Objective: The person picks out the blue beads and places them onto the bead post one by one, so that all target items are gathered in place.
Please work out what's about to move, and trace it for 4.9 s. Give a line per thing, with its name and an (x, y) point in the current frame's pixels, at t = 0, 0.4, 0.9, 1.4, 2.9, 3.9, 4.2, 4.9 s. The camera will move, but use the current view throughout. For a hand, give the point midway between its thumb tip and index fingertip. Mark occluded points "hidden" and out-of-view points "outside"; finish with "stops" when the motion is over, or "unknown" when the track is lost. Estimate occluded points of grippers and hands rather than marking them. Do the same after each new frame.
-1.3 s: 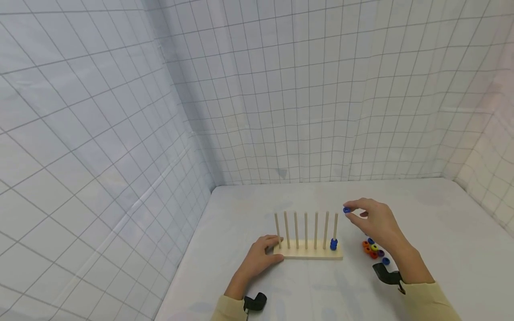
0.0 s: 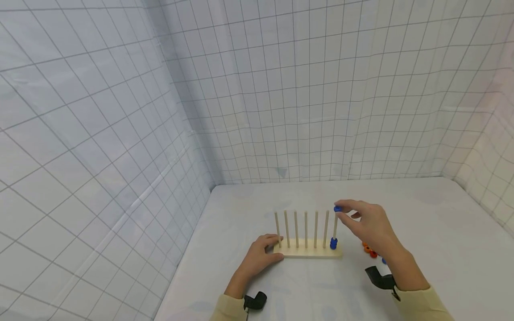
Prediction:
blue bead: (338, 209) (336, 211) (336, 214) (336, 217) (336, 223) (335, 227) stops
right hand: (328, 210) (327, 213) (327, 215) (327, 217) (327, 223) (326, 227) stops

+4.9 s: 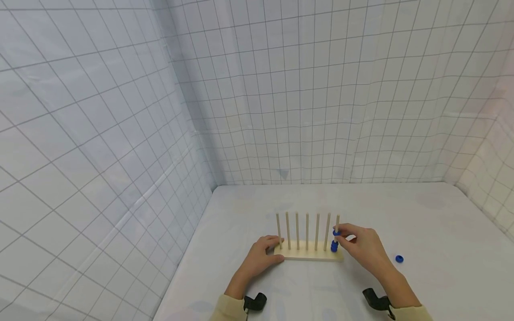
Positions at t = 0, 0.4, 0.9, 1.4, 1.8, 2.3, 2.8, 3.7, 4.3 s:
right hand: (327, 233) (327, 234) (326, 236) (326, 237) (327, 238) (327, 239) (327, 240) (329, 239) (342, 229)

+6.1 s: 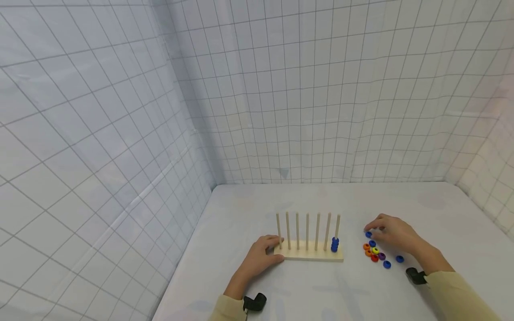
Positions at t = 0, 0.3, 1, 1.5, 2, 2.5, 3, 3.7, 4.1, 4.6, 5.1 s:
blue bead: (369, 235) (368, 234) (368, 228) (366, 222) (360, 219) (357, 218) (355, 216) (351, 211) (349, 208) (346, 209) (341, 210)
right hand: (359, 235) (358, 236) (358, 232) (356, 224) (351, 221) (348, 219) (347, 218) (343, 213) (341, 211) (337, 212) (333, 212)

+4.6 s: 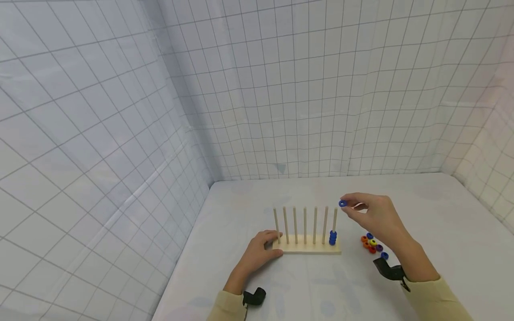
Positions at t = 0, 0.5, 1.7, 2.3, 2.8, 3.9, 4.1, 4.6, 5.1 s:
blue bead: (343, 203) (338, 204) (336, 207) (336, 209) (336, 210) (336, 213) (335, 214) (335, 217) (335, 219)
right hand: (334, 206) (331, 206) (328, 210) (327, 212) (327, 213) (328, 215) (327, 216) stops

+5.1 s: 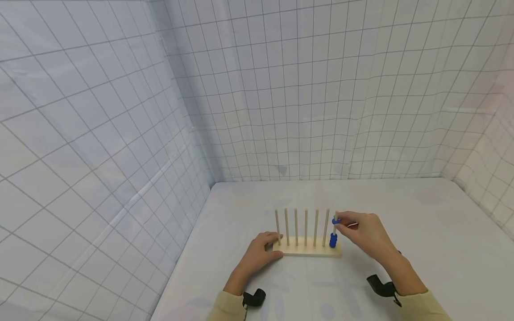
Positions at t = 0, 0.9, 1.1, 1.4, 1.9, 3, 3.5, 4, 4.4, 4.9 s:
blue bead: (336, 221) (335, 224) (335, 226) (335, 227) (334, 228) (334, 233) stops
right hand: (328, 222) (327, 226) (327, 226) (327, 227) (327, 229) (326, 234) (326, 233) (329, 230) (341, 225) (355, 223)

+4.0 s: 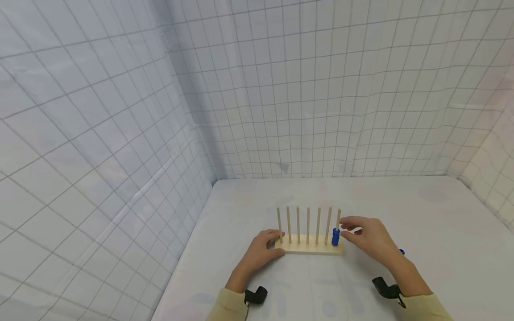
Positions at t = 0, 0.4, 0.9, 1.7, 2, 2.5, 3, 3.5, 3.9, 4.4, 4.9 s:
blue bead: hidden hidden (372, 237) (372, 237) (372, 237) (374, 235) (374, 235) (374, 235) (374, 234) (376, 232) (377, 227)
right hand: (332, 228) (344, 223) (358, 222) (362, 232) (362, 233) (366, 234) (366, 234) (365, 235) (364, 236) (366, 235) (367, 230)

